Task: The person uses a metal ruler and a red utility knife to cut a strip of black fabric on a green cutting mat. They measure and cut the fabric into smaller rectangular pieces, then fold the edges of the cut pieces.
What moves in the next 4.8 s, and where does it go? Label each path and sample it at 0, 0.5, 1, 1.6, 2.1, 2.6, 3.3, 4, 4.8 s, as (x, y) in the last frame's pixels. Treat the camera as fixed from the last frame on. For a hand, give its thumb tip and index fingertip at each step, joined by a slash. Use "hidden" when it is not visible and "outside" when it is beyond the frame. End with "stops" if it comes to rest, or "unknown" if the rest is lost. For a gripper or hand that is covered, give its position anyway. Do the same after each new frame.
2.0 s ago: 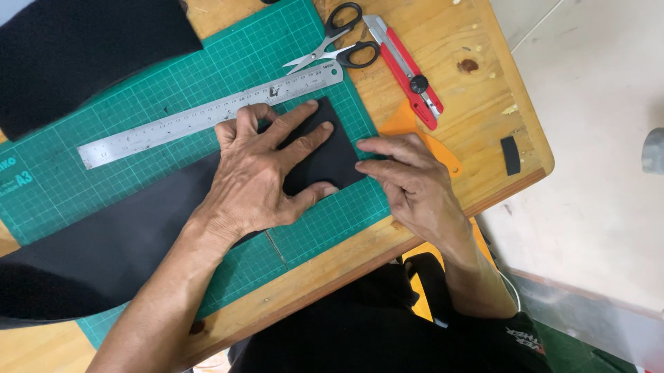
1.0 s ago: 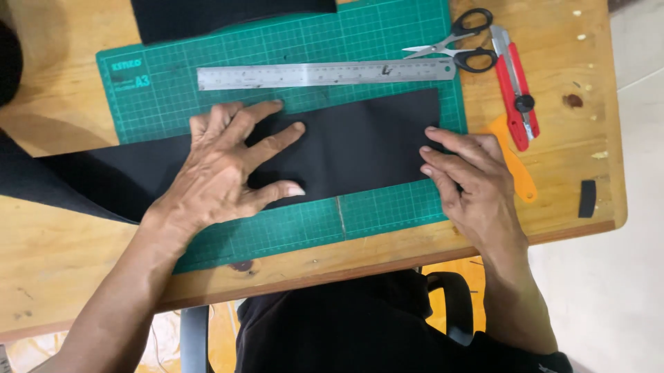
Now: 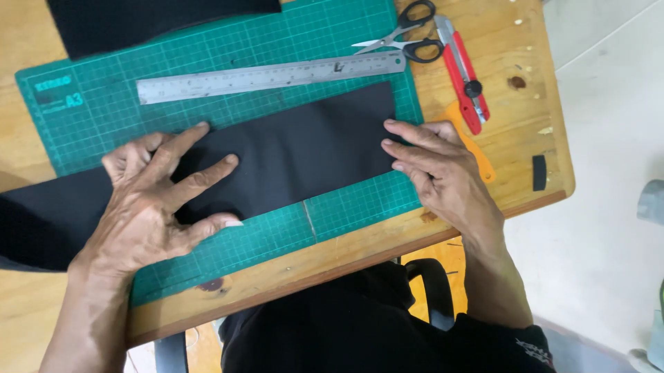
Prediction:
long black fabric strip: (218, 184) (225, 182) (217, 170) (225, 163) (230, 161) (234, 158) (238, 158) (230, 166) (213, 171)
left hand: (233, 222)/(231, 165) (241, 220)/(237, 165) (364, 166)/(356, 135) (356, 173)/(380, 133) (379, 161)/(380, 139) (389, 163)/(388, 136) (389, 165)/(388, 136) (388, 166)/(388, 137) (380, 170)/(383, 136)
right hand: (397, 159)/(382, 141) (414, 158)/(383, 142) (408, 158)/(383, 138) (411, 160)/(386, 138) (410, 156)/(389, 136) (413, 159)/(407, 139) (391, 190)/(404, 161) (396, 150)/(396, 131) (401, 163)/(379, 117)

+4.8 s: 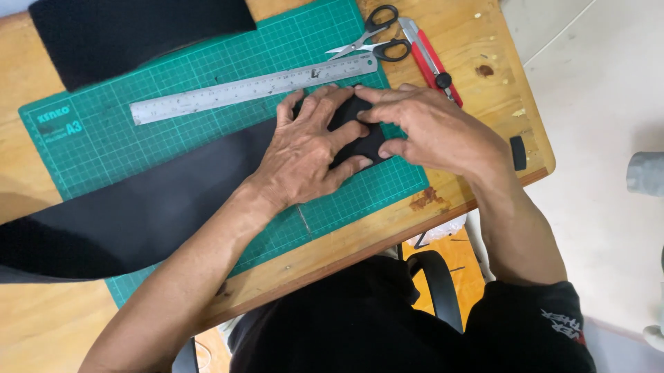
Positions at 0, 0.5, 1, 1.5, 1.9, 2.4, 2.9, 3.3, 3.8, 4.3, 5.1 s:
long black fabric strip: (207, 178) (210, 179) (208, 192) (202, 196) (203, 193) (203, 192) (203, 191) (203, 189) (198, 193) (199, 192) (208, 189)
left hand: (365, 163)/(364, 131) (355, 172)/(367, 124) (256, 216)/(264, 164) (219, 236)/(221, 175) (220, 236)/(222, 176) (217, 235)/(221, 174) (218, 235)/(222, 174) (217, 232)/(221, 172) (207, 227)/(219, 175) (209, 228)/(219, 176) (217, 230)/(224, 177)

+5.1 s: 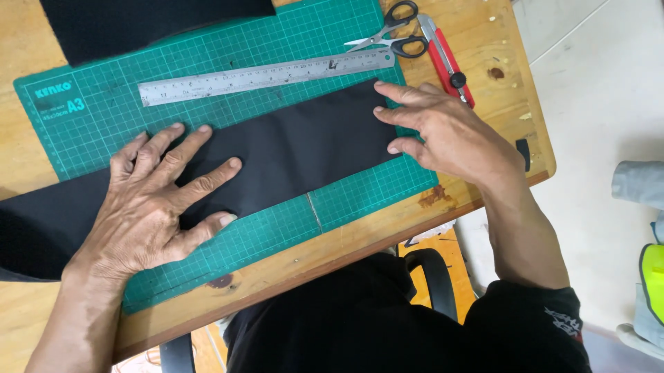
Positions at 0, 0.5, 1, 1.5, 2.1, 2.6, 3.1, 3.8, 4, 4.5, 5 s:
right hand: (393, 149)/(376, 112) (383, 161)/(368, 162) (284, 212)/(260, 183) (302, 203)/(298, 143) (378, 156)/(374, 118) (391, 140)/(388, 138) (394, 139)/(389, 139) stops

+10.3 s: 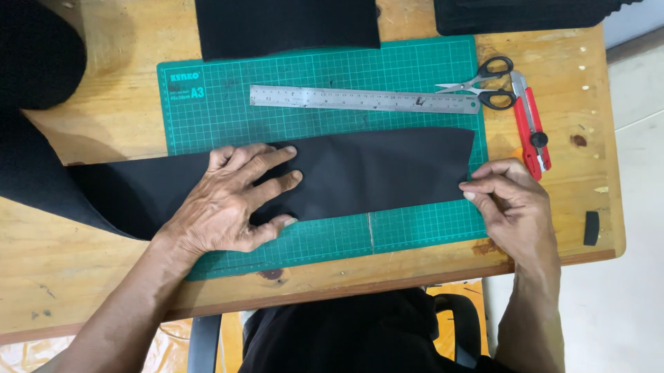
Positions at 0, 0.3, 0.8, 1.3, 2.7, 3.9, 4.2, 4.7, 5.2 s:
long black fabric strip: (290, 181) (293, 183) (295, 185) (255, 191) stops
metal ruler: (363, 99) (363, 99) (363, 99) (362, 99) (293, 186) (294, 187) (289, 187) (278, 186) (277, 185)
left hand: (292, 218)/(297, 178) (290, 204)/(299, 178) (293, 207)/(300, 178) (291, 207)/(284, 178) (279, 201)/(286, 184) (306, 215)/(282, 167) (305, 214)/(292, 152) (280, 213)/(277, 155) (285, 228)/(272, 158)
right hand: (469, 189)/(462, 186) (467, 188)/(462, 183) (441, 143)/(439, 135) (399, 114)/(395, 96) (312, 208)/(303, 187) (324, 212)/(318, 173) stops

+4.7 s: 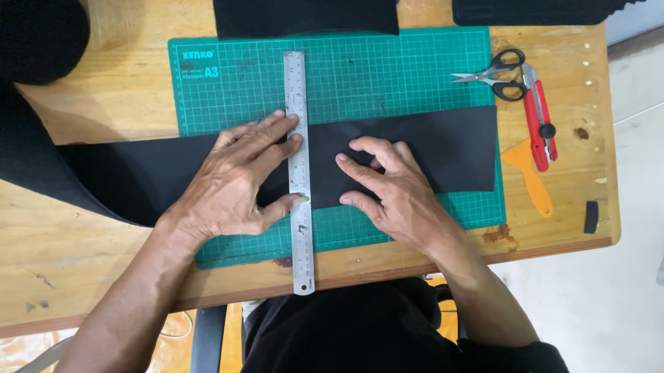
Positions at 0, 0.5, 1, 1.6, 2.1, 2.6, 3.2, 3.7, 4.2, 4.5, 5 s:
left hand: (300, 199)/(299, 139) (306, 214)/(292, 143) (307, 210)/(296, 133) stops
right hand: (342, 197)/(336, 159) (343, 198)/(336, 158) (342, 197)/(335, 159) (343, 198)/(335, 160) (319, 256)/(340, 157) (308, 275)/(342, 158) stops

